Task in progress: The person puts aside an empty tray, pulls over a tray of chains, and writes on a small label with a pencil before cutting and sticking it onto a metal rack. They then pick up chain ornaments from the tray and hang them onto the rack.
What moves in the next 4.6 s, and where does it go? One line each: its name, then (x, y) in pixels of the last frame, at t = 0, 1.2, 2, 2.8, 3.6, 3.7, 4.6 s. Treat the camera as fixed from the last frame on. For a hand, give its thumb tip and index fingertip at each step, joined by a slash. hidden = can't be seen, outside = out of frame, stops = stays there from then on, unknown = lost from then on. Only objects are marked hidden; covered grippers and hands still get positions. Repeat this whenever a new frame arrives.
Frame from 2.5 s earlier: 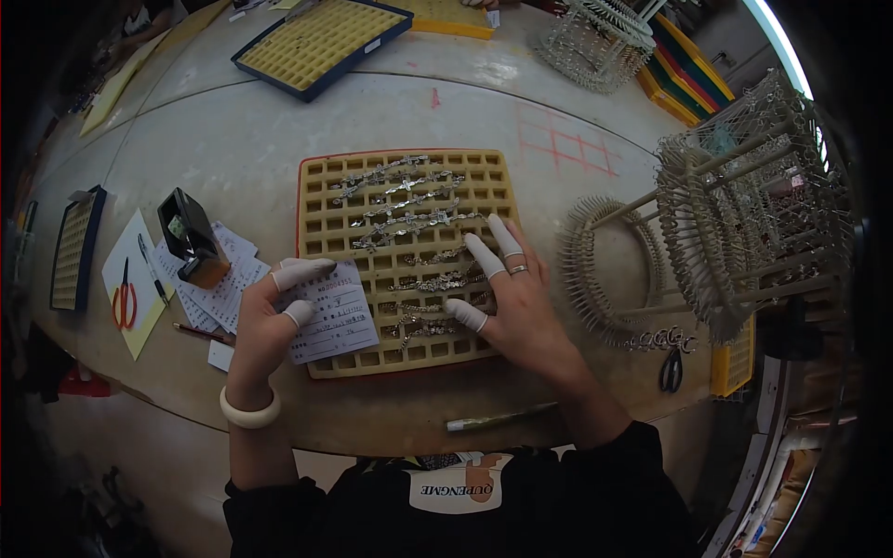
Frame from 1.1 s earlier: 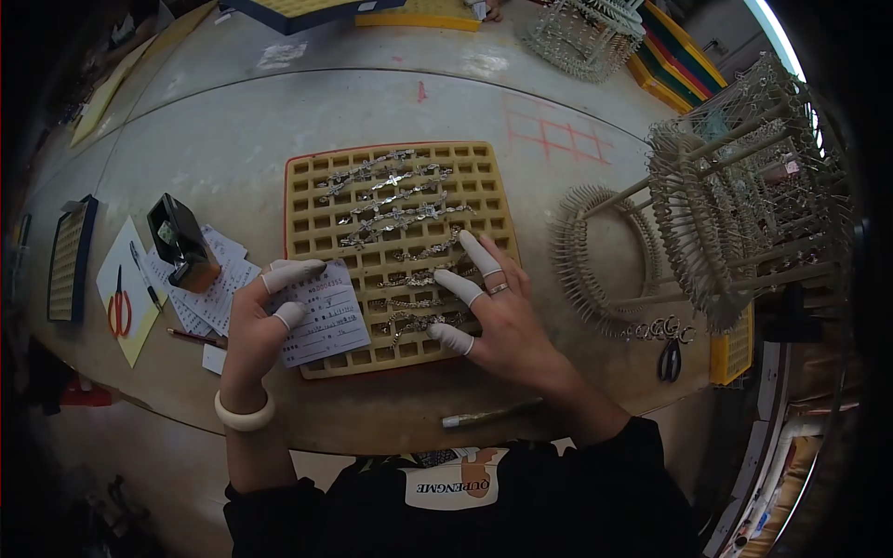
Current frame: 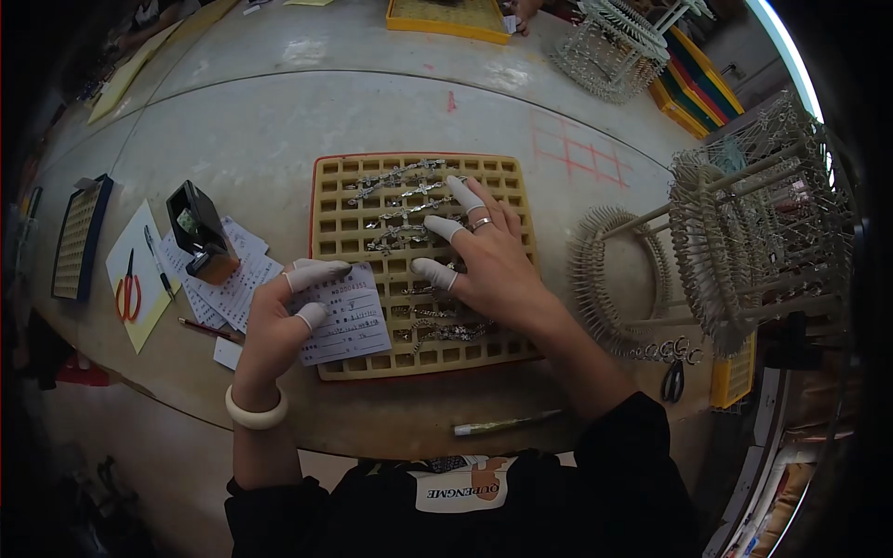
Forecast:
handwritten paper slip: (343, 314) (340, 307) (252, 302) (262, 292) stops
red pencil: (209, 329) (209, 329) (209, 329) (209, 329) (209, 329) (209, 329) (425, 433)
small white label pad: (227, 353) (227, 353) (227, 353) (227, 353) (238, 377) (267, 390) (283, 440)
long metal hook tool: (511, 423) (511, 423) (511, 423) (511, 423) (511, 416) (505, 395) (506, 371)
left hand: (315, 316)/(343, 272) (310, 307)/(332, 258) (216, 326)/(204, 301) (206, 293)/(199, 289) (256, 387)/(218, 369) (276, 400)/(235, 377) (449, 485)/(470, 486)
right hand: (422, 266)/(435, 219) (385, 216)/(397, 173) (251, 283)/(251, 268) (260, 257)/(264, 242) (525, 435)/(526, 417) (518, 420)/(518, 400) (467, 476)/(460, 470)

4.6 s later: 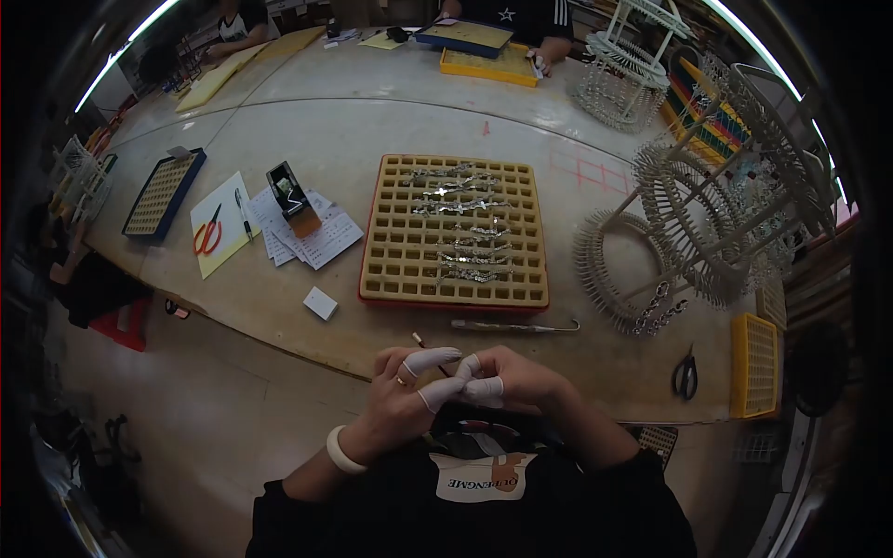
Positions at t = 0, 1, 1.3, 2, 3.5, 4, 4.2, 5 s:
red pencil: (435, 361) (522, 354) (516, 365) (514, 371) (516, 352) (497, 348) (316, 266) (316, 266)
small white label pad: (321, 303) (468, 368) (466, 366) (466, 367) (472, 366) (473, 373) (473, 373) (493, 378)
left hand: (444, 390)/(461, 380) (465, 396)/(455, 357) (464, 413)/(464, 379) (463, 408)/(467, 384) (461, 399)/(462, 364) (457, 382)/(452, 375) (330, 302)/(320, 307) (472, 377)/(491, 363)
right hand: (463, 387)/(458, 386) (490, 335)/(492, 348) (473, 358)/(493, 361) (479, 356)/(501, 365) (477, 341)/(500, 355) (485, 370)/(492, 367) (571, 360)/(571, 350) (685, 374)/(693, 378)

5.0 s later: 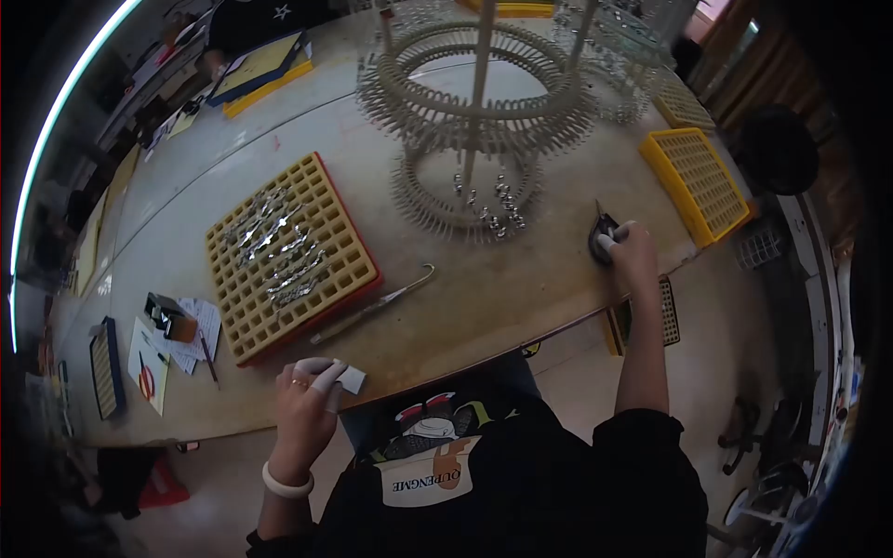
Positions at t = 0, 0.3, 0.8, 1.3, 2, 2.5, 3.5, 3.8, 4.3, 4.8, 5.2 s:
small white label pad: (349, 378) (344, 379) (319, 372) (312, 365) (324, 369) (328, 372) (329, 371) (331, 376) (331, 379) (201, 392) (201, 392)
black scissors: (603, 233) (627, 243) (394, 363) (364, 376) (372, 381) (372, 385) (361, 377) (361, 377) (358, 380) (351, 377) (349, 382)
left hand: (333, 386)/(337, 366) (328, 391)/(342, 362) (316, 389)/(306, 371) (309, 387)/(298, 363) (320, 391)/(313, 365) (322, 393)/(315, 367) (323, 384)/(313, 358) (317, 377)/(315, 360) (319, 380)/(317, 368) (194, 393)/(194, 388) (198, 392)/(197, 391)
right hand: (607, 238)/(620, 236) (619, 248)/(623, 247) (407, 389)/(394, 345) (382, 403)/(366, 362) (391, 401)/(373, 367) (385, 408)/(375, 376) (374, 393)/(369, 376) (376, 393)/(371, 372) (366, 397)/(366, 374) (363, 395)/(360, 376) (358, 400)/(353, 380)

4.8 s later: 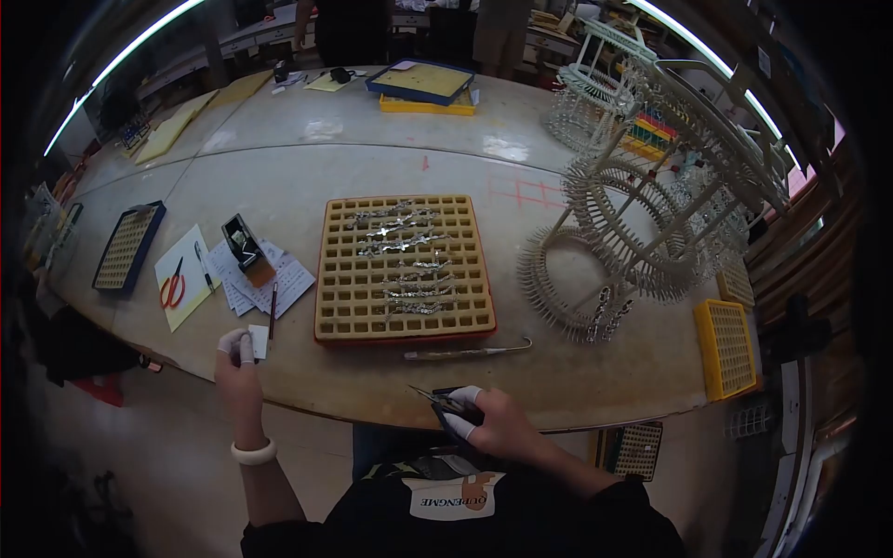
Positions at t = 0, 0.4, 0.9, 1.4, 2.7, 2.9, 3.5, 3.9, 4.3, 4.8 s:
black scissors: (444, 402) (441, 405) (432, 421) (406, 454) (401, 446) (401, 445) (399, 446) (401, 449) (441, 429) (453, 432)
tiny white cut label: hidden (265, 330) (390, 406) (369, 426) hidden hidden (373, 425) (368, 423) (401, 402) (410, 398)
left hand: (251, 339)/(252, 333) (264, 342)/(261, 339) (387, 413)/(382, 404) (369, 436)/(365, 427) unknown
right hand: (450, 421)/(452, 403) (446, 423)/(446, 405) (426, 443)/(427, 432) (405, 455)/(417, 475) (392, 446)/(405, 466) (391, 446)/(406, 466) (392, 442)/(402, 464) (396, 449)/(409, 470) (440, 445)/(455, 424) (453, 450)/(453, 432)

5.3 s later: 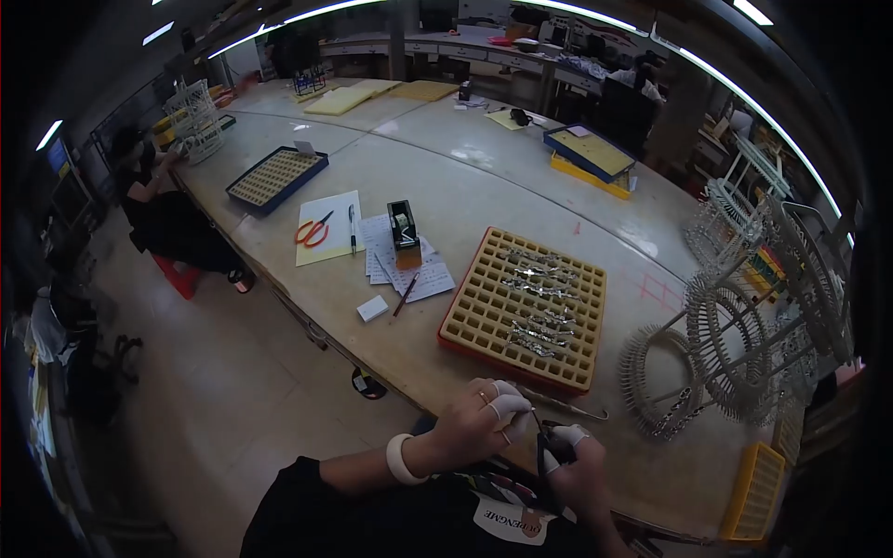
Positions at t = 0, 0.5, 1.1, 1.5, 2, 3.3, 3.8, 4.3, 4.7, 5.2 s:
black scissors: (544, 441) (552, 443) (552, 446) (581, 461) (687, 481) (695, 494) stops
tall round metal rack: (728, 335) (728, 335) (728, 335) (728, 335) (728, 335) (733, 350) (776, 368) (822, 381) (813, 372) (812, 368)
tiny white cut label: (532, 407) hidden hidden hidden hidden hidden (772, 391) (818, 384) (824, 362) (830, 363)
left hand: (521, 417)/(524, 406) (524, 411)/(523, 403) (520, 418)/(517, 410) (527, 426)/(525, 418) (520, 379)/(518, 372) (505, 350)/(504, 346) (764, 391)/(774, 377) (815, 388)/(822, 376) (827, 341)/(834, 335) (827, 352)/(832, 349)
right hand: (539, 449)/(543, 443) (546, 446)/(553, 438) (576, 445)/(582, 440) (616, 455)/(622, 451) (687, 488)/(694, 488) (733, 381)/(730, 384) (775, 413)/(786, 397) (811, 397)/(815, 383) (828, 372)/(820, 371) (830, 371)/(823, 370)

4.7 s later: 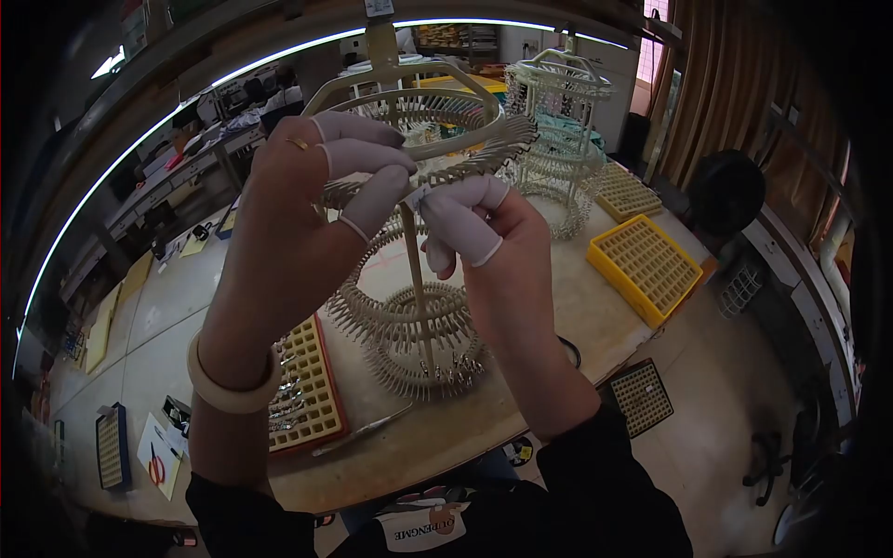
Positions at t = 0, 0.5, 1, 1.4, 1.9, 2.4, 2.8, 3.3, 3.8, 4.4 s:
tall round metal rack: (409, 230) (403, 229) (399, 237) (403, 240) (403, 239) (402, 240) (404, 242) (399, 248) (377, 290) (241, 387)
tiny white cut label: (416, 198) (434, 182) (434, 203) (435, 220) (436, 217) (434, 225) (432, 223) (431, 195) hidden hidden
left hand: (385, 181)/(390, 160) (407, 184)/(417, 168) (407, 196)/(417, 178) (401, 204)/(412, 184) (403, 212)/(419, 191) (407, 204)/(415, 185) (405, 206)/(417, 186) (401, 205)/(413, 178) (394, 201)/(398, 174) outside
right hand: (438, 196)/(434, 207) (441, 190)/(438, 199) (453, 200)/(444, 208) (466, 213)/(444, 225) (461, 206)/(461, 235) (463, 204)/(447, 216) (451, 219)/(438, 220) (438, 197)/(436, 201) (437, 204)/(438, 192) (565, 507)/(511, 520)

